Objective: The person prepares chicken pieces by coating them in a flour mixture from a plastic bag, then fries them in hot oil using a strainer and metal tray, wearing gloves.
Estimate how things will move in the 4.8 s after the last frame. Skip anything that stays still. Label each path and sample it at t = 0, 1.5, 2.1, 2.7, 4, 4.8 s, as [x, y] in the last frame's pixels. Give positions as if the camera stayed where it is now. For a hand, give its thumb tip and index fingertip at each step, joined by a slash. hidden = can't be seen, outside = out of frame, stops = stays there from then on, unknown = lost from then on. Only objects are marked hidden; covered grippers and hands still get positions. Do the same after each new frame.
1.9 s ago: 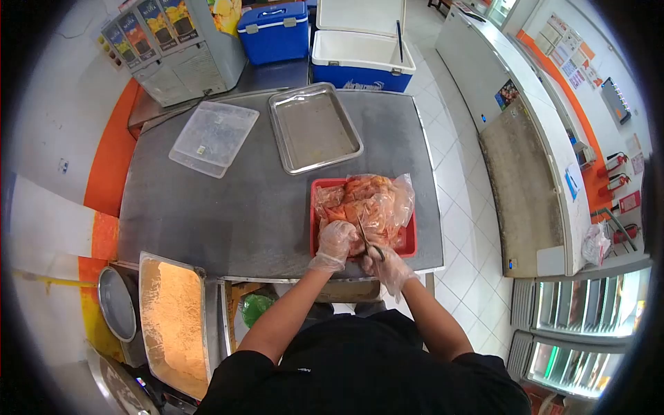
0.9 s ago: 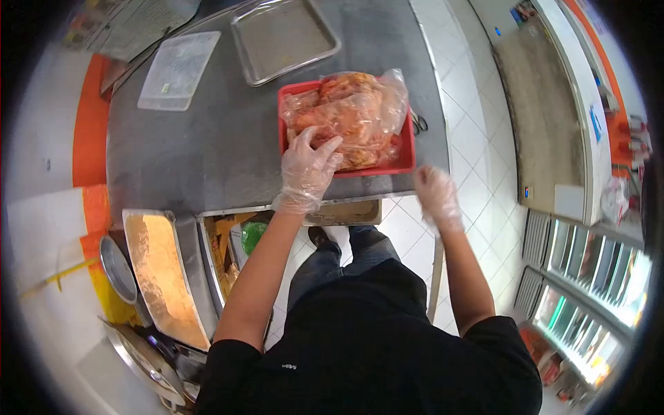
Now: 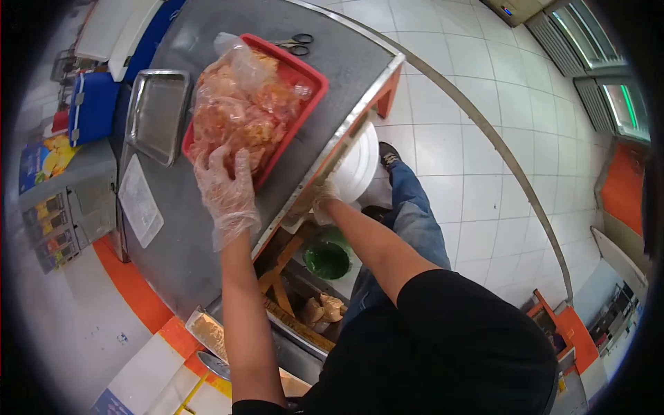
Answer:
clear plastic chicken bag: [237, 109] [184, 193] [185, 212] [169, 209] [190, 178] [181, 200]
left hand: [244, 153]/[228, 148] [188, 229]/[187, 227] [177, 223]/[177, 224] [157, 224]/[154, 222] [179, 191]/[163, 189] [168, 225]/[165, 209]
right hand: [312, 194]/[314, 190] [167, 200]/[168, 188] [167, 256]/[169, 236] [166, 240]/[140, 229] [193, 77]/[192, 78] [172, 207]/[161, 196]

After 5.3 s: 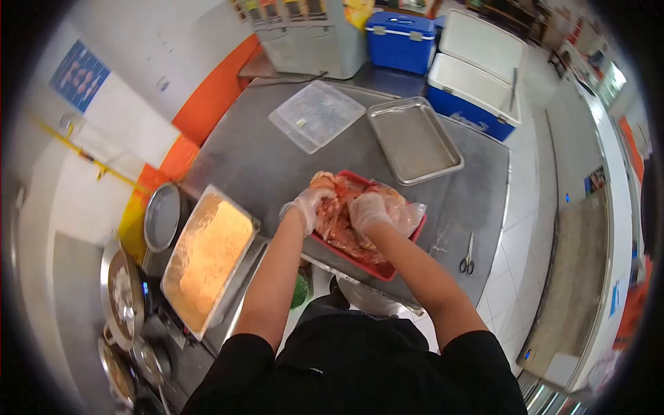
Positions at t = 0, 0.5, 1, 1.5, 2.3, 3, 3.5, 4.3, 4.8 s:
clear plastic chicken bag: [368, 220] [357, 221] [357, 221] [357, 221] [372, 224] [369, 222] [368, 220] [346, 219] [360, 220]
handful of raw chicken pieces: [324, 189] [249, 223] [183, 276] [214, 259] [209, 262] stops
raw chicken piece: [358, 205] [245, 195] [151, 249] hidden hidden hidden hidden hidden hidden
handful of raw chicken pieces: hidden hidden hidden hidden [352, 206] [346, 199] [322, 185] [202, 264] [194, 261]
left hand: [331, 195]/[332, 192] [226, 227]/[231, 221] [150, 261]/[157, 258] [197, 244]/[195, 234] [363, 233]/[376, 221] [350, 203]/[350, 184] [313, 182]/[317, 173] [195, 261]/[193, 259] [186, 257]/[179, 249]
right hand: [359, 214]/[358, 213] [242, 210]/[250, 200] [150, 259]/[152, 249] [226, 229]/[232, 222] [377, 227]/[380, 214] [381, 231]/[383, 222] [344, 227]/[350, 211] [326, 217]/[331, 212] [358, 203]/[357, 199]

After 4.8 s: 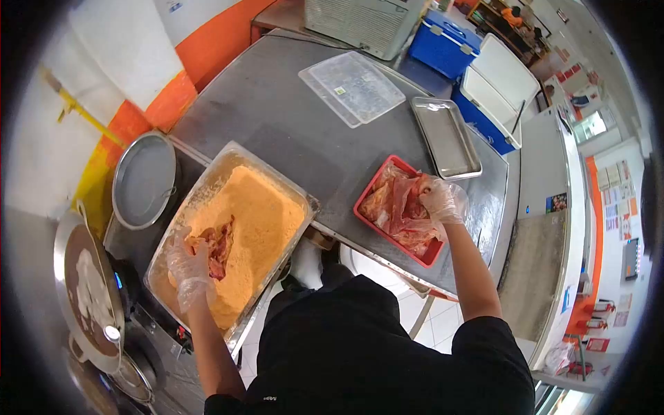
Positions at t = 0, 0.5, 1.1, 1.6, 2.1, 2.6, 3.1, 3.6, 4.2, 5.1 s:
black-handled scissors: [478, 250] [478, 250] [478, 250] [478, 250] [478, 250] [478, 250] [478, 250] [478, 250] [478, 250] [464, 244]
clear plastic chicken bag: [423, 210] [428, 209] [421, 213] [438, 222] [446, 220] [431, 196] [421, 174] [391, 179] stops
clear plastic chicken bag: hidden hidden hidden hidden hidden [455, 212] [504, 223] [460, 203] [458, 219] [445, 221]
handful of raw chicken pieces: [203, 247] [218, 231] [219, 240] [227, 244] [238, 249] [249, 254] stops
raw chicken piece: hidden [419, 201] [427, 199] [207, 260] hidden hidden hidden hidden hidden hidden
left hand: [203, 245]/[191, 232] [236, 228]/[230, 213] [225, 255]/[219, 242] [188, 247]/[211, 236] [261, 221]/[249, 206] [417, 212]/[418, 202] [434, 203]/[432, 180] [417, 235]/[424, 220] [436, 211]/[438, 194] [427, 208]/[426, 208]
right hand: [422, 193]/[420, 189] [410, 223]/[411, 215] [432, 210]/[434, 199] [221, 269]/[212, 256] [462, 232]/[460, 228] [440, 209]/[443, 198] [501, 212]/[511, 220] [481, 193]/[492, 203] [456, 240]/[462, 236] [472, 244]/[470, 236]

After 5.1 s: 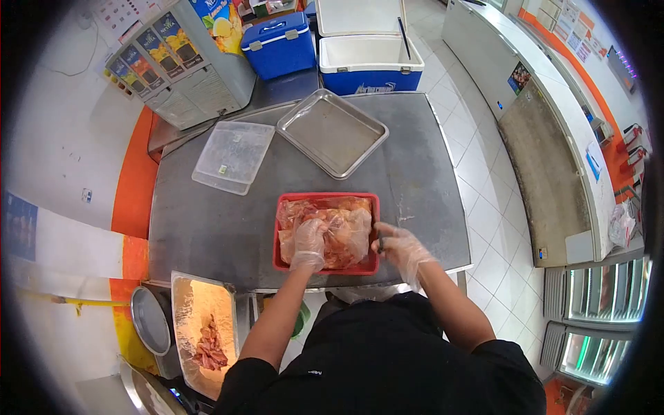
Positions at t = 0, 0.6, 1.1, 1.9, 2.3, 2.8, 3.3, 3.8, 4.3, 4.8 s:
black-handled scissors: [379, 240] [330, 228] [411, 227] stops
clear plastic chicken bag: [340, 232] [334, 227] [340, 232] [326, 232] [327, 227] [334, 229] [332, 231] [332, 233] [334, 230] [331, 241]
large heap of raw chicken pieces: hidden hidden hidden [311, 226] [311, 226] [309, 227] [317, 226] [317, 229] [326, 221] [325, 222]
left hand: [324, 228]/[323, 229] [319, 231]/[319, 234] [335, 221]/[326, 216] [290, 221]/[290, 224] [314, 220]/[302, 212] [310, 236]/[308, 218] [306, 214]/[307, 216] [308, 227]/[308, 225] [331, 216]/[326, 213] [325, 208]/[327, 209]
right hand: [380, 240]/[374, 231] [329, 227]/[329, 233] [415, 231]/[417, 232] [352, 251]/[345, 237] [337, 244]/[345, 243] [310, 246]/[318, 207] [324, 243]/[325, 212] [317, 248]/[329, 215] [322, 241]/[324, 219] [325, 228]/[330, 198]

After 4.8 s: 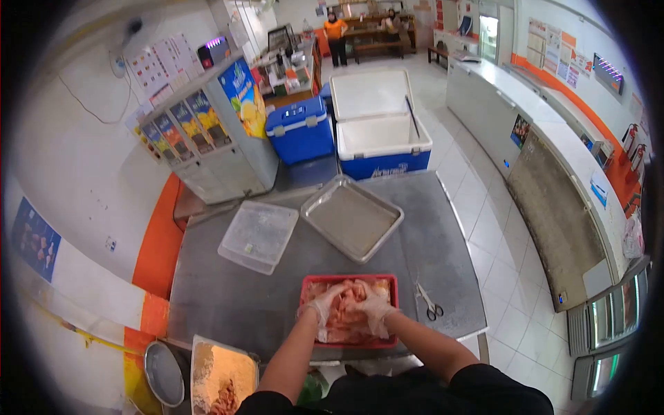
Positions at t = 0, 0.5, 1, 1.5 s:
large heap of raw chicken pieces: [348, 302] [342, 297] [156, 391] [193, 412]
left hand: [347, 290]/[349, 290] [330, 287]/[332, 281] [175, 398]/[176, 380] [200, 414]/[198, 409]
right hand: [347, 307]/[352, 280] [351, 307]/[346, 279] [190, 401]/[164, 365] [201, 400]/[195, 395]

